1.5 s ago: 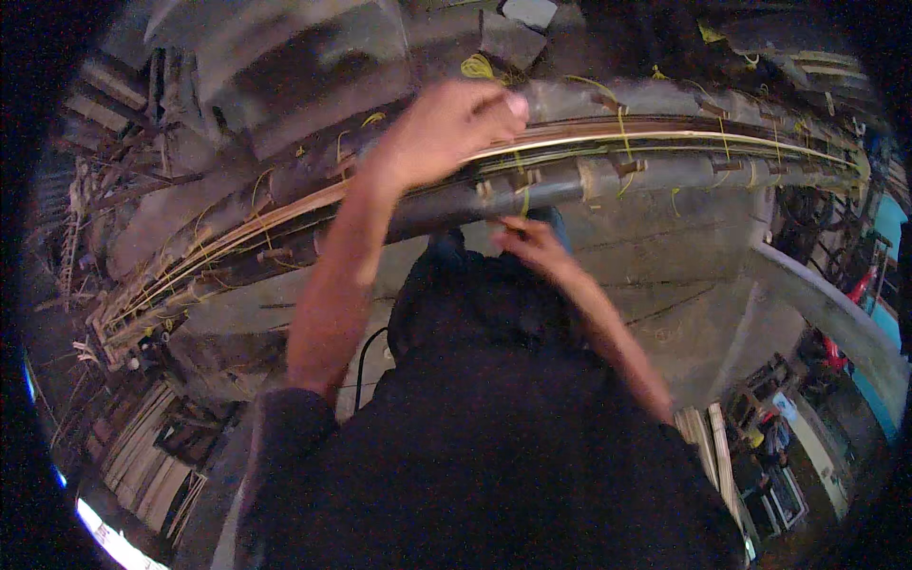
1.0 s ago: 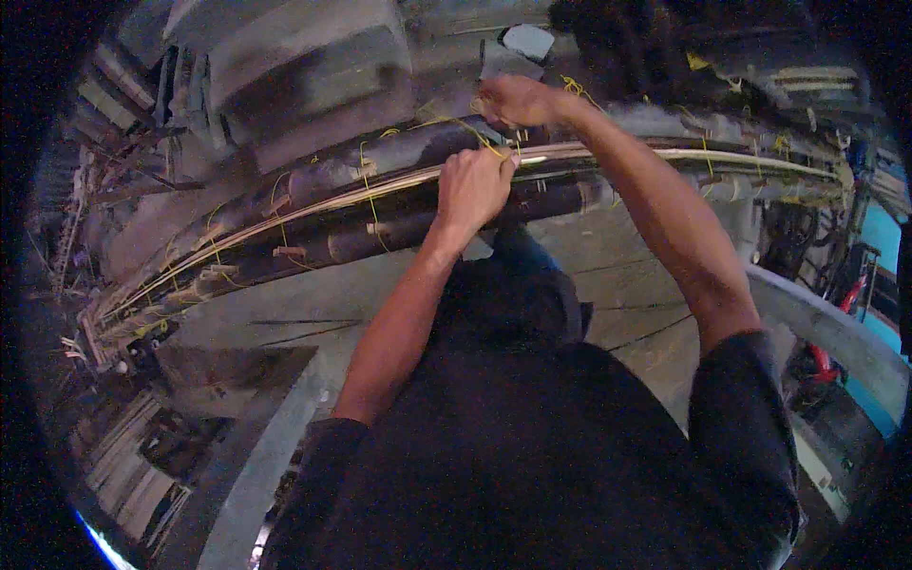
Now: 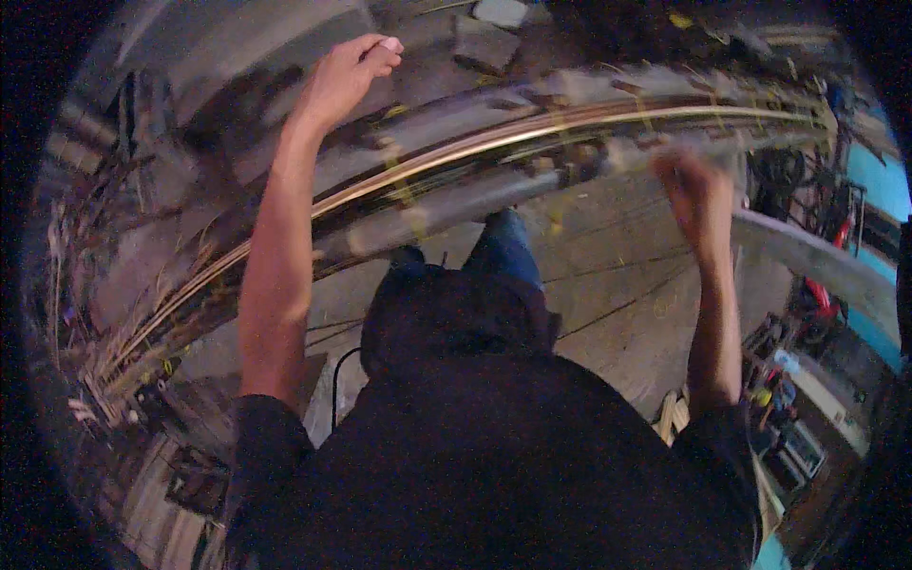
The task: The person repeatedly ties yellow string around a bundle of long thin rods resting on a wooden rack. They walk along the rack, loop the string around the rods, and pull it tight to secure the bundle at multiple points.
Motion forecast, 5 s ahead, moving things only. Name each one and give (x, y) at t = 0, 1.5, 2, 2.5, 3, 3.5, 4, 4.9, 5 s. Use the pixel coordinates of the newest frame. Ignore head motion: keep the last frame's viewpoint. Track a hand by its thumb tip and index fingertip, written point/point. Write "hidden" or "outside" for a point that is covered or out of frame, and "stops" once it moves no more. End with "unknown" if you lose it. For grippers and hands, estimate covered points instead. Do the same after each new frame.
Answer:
yellow string: hidden (290, 236) (290, 236) (290, 236) (290, 236) (231, 234) (278, 210) (254, 230) (254, 230)
yellow string: hidden hidden (220, 275) (220, 275) (220, 275) (220, 275) (220, 275) (163, 261) (201, 263)
left hand: (393, 49)/(393, 54) (337, 87)/(327, 94) (113, 411)/(109, 363) (96, 427)/(87, 393) (88, 331)/(85, 300) (302, 215)/(296, 202) (266, 211)/(283, 218) (180, 284)/(197, 276) (165, 278)/(190, 282)
right hand: (634, 179)/(626, 163) (432, 297)/(415, 273) (332, 376)/(321, 322) (347, 404)/(322, 347) (350, 307)/(366, 279) (191, 228)/(189, 202) (319, 322)/(310, 312) (163, 255)/(166, 246) (198, 211)/(201, 197)

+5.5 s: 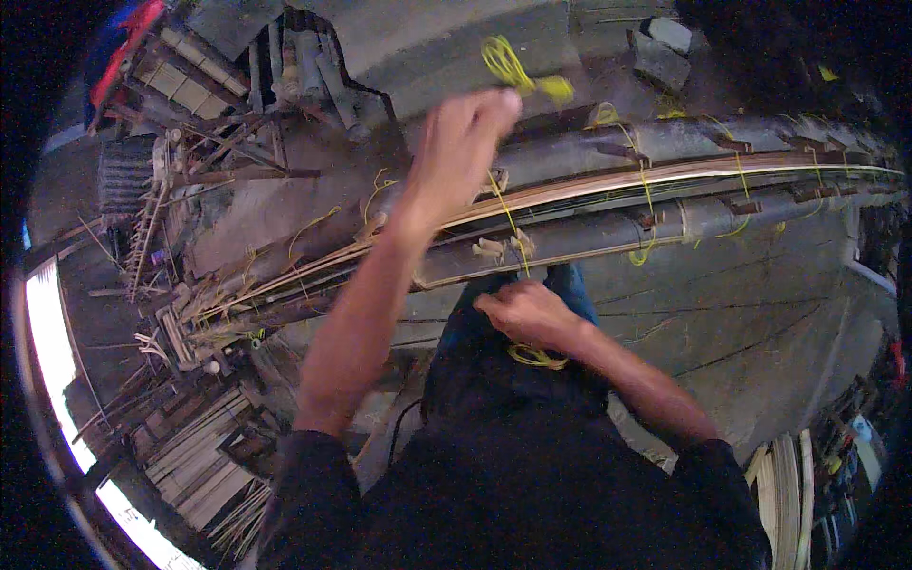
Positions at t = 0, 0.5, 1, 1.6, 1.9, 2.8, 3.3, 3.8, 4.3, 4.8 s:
yellow string: (510, 218) (503, 194) (503, 194) (503, 194) (503, 194) (503, 194) (503, 194) (503, 194) hidden hidden
yellow string: (375, 197) (375, 197) (319, 246) (372, 254) (336, 243) stops
yellow string: (296, 256) (296, 256) (296, 256) (296, 256) (296, 256) (273, 272) (300, 254) (264, 275) stops
yellow string: (249, 292) (249, 292) (249, 292) (249, 292) (249, 292) (249, 292) (249, 292) (249, 292) (251, 275) (229, 267)
left hand: (496, 105)/(489, 135) (371, 140)/(375, 132) (399, 230)/(398, 223) (388, 145)/(397, 166) (335, 140)/(344, 137) (318, 252)/(321, 241) (283, 225)/(303, 230) (253, 190)/(269, 182) (274, 269)/(277, 260) (288, 264)/(288, 264)
right hand: (497, 322)/(490, 313) (455, 333)/(445, 311) (344, 203)/(352, 183) (415, 327)/(410, 315) (385, 253)/(379, 243) (260, 243)/(262, 222) (339, 319)/(336, 310) (327, 248)/(327, 249) (239, 307)/(244, 299) (252, 297)/(245, 281)

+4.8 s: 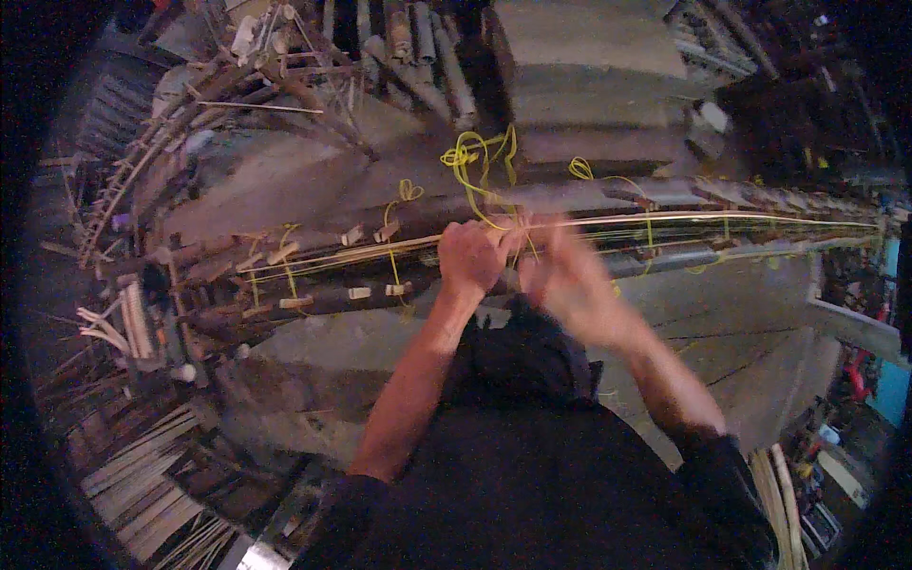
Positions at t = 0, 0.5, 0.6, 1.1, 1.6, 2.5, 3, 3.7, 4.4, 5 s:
yellow string: (492, 199) (520, 231) (542, 261) (550, 260) (550, 260) (550, 260) (550, 260) (550, 260) (550, 260) hidden
yellow string: (393, 261) (393, 261) (393, 261) (414, 283) (391, 247) (409, 272) stops
yellow string: (291, 276) (291, 276) (291, 276) (291, 276) (291, 276) (291, 276) (228, 251) (293, 278) stops
yellow string: (255, 288) (255, 288) (255, 288) (255, 288) (255, 288) (255, 288) (255, 288) (255, 288) (257, 293) (205, 297)
left hand: (510, 235)/(503, 236) (504, 140)/(500, 155) (470, 134)/(468, 144) (430, 267)/(436, 251) (435, 265)/(427, 251) (388, 159)/(379, 171) (312, 277)/(316, 268) (289, 183)/(294, 203) (270, 271)/(278, 265) (288, 274)/(289, 272)
right hand: (514, 261)/(505, 232) (686, 333)/(686, 312) (749, 389)/(748, 375) (444, 338)/(447, 322) (398, 181)/(413, 166) (386, 370)/(381, 352) (223, 289)/(213, 271) (326, 357)/(328, 353) (303, 345)/(308, 344) (172, 290)/(176, 276)

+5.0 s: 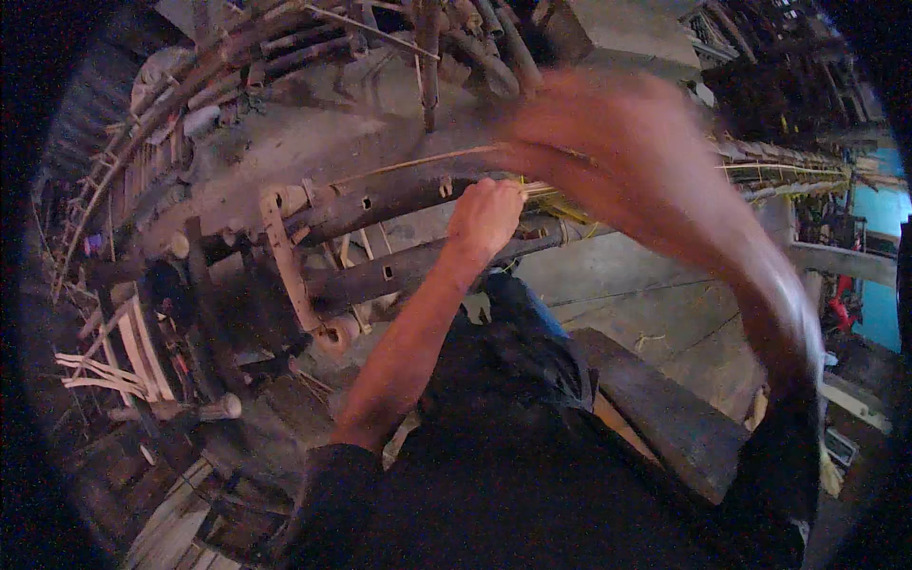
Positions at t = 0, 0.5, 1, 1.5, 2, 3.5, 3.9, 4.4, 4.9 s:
long thin bamboo strip: hidden hidden hidden hidden hidden (597, 316) (593, 319) (670, 303) (826, 280)
yellow string: (530, 192) (537, 226) (510, 187) (538, 201) (538, 201) hidden hidden hidden hidden
left hand: (519, 200)/(505, 201) (519, 203)/(510, 208) (483, 85)/(483, 95) (515, 122)/(509, 109) (525, 290)/(505, 231) (737, 220)/(734, 197) (716, 230)/(722, 206) (711, 229)/(719, 198) (695, 313)/(692, 297)
right hand: (516, 156)/(522, 135) (510, 306)/(502, 295) (556, 246)/(543, 227) (593, 250)/(598, 238) (635, 220)/(620, 223) (588, 327)/(585, 330) (596, 317)/(595, 322) (641, 323)/(635, 324) (851, 272)/(845, 267)

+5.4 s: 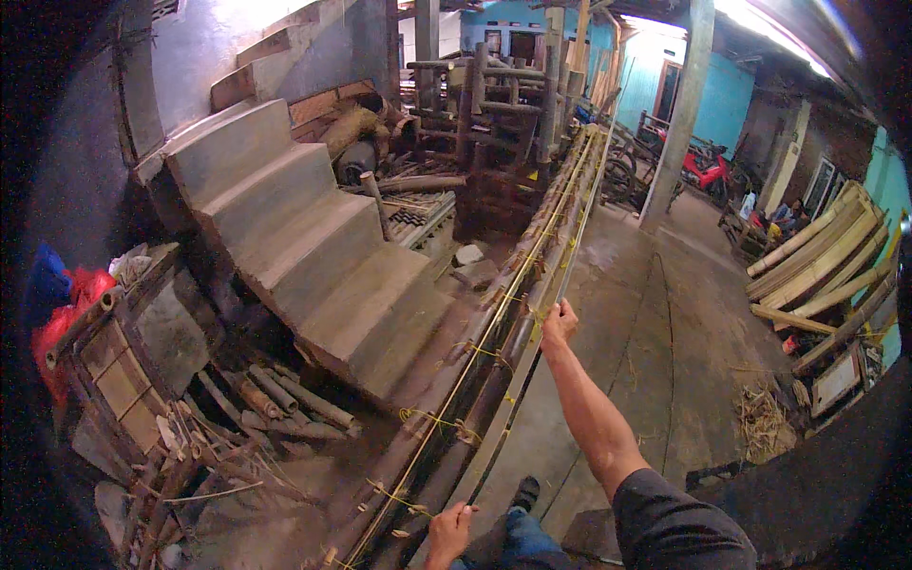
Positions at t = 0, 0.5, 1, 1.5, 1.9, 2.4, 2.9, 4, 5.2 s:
long thin bamboo strip: (561, 292) (527, 305) (552, 211) (552, 211) (552, 211) (552, 211) (552, 211) (589, 160) (592, 156)
left hand: (473, 509)/(470, 505) (418, 520)/(416, 517) (376, 460)/(359, 453) (594, 299)/(587, 299) (637, 238)/(637, 241) (657, 193)/(658, 196) (630, 163)/(630, 165) (603, 125)/(602, 129) (597, 142)/(594, 144)
right hand: (556, 305)/(556, 301) (520, 323)/(519, 327) (590, 544)/(592, 547) (610, 308)/(607, 309) (668, 382)/(669, 386) (650, 296)/(651, 300) (631, 185)/(631, 187) (610, 111)/(610, 112) (612, 149)/(610, 153)

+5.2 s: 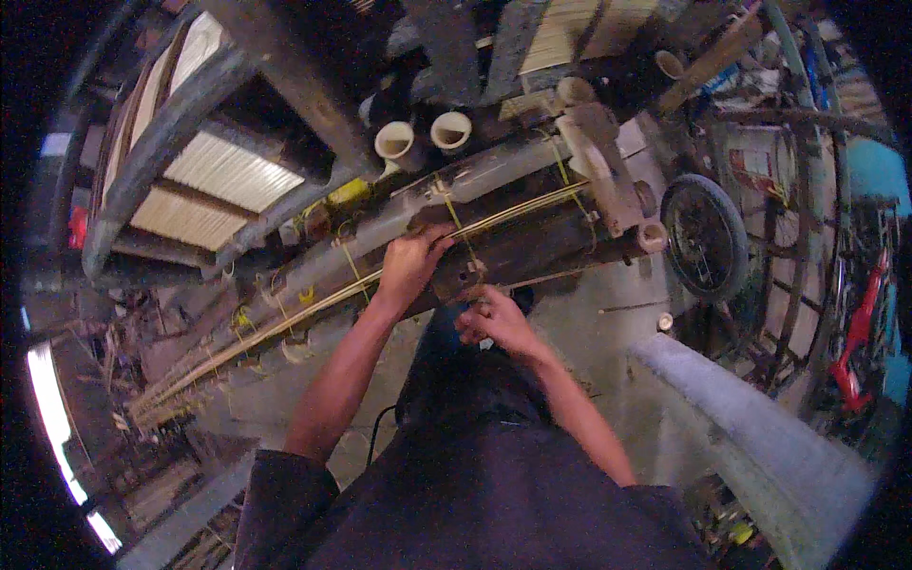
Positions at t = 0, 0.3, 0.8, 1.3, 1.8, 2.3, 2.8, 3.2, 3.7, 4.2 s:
long thin bamboo strip: (328, 302) (330, 303) (322, 308) (304, 291) (304, 291) (409, 270) (342, 315) stops
yellow string: (460, 235) (515, 351) (443, 233) (472, 230) (485, 245) (445, 241) stops
yellow string: (574, 192) (574, 192) (574, 192) (574, 192) (556, 201) (537, 210) (571, 188) (563, 163) (421, 242) (421, 242)
left hand: (451, 240)/(448, 234) (466, 249)/(458, 249) (465, 248)/(454, 251) (433, 118)/(434, 143) (455, 141)/(450, 144) (567, 205)/(560, 205) (571, 107)/(580, 129) (334, 160)/(334, 142) (205, 418)/(205, 395) (201, 418)/(225, 414)
right hand: (469, 320)/(462, 314) (398, 258)/(393, 252) (434, 156)/(436, 168) (470, 329)/(469, 322) (582, 301)/(584, 300) (474, 131)/(486, 126) (554, 303)/(546, 295) (603, 337)/(600, 311) (550, 397)/(551, 386) (430, 336)/(437, 328)

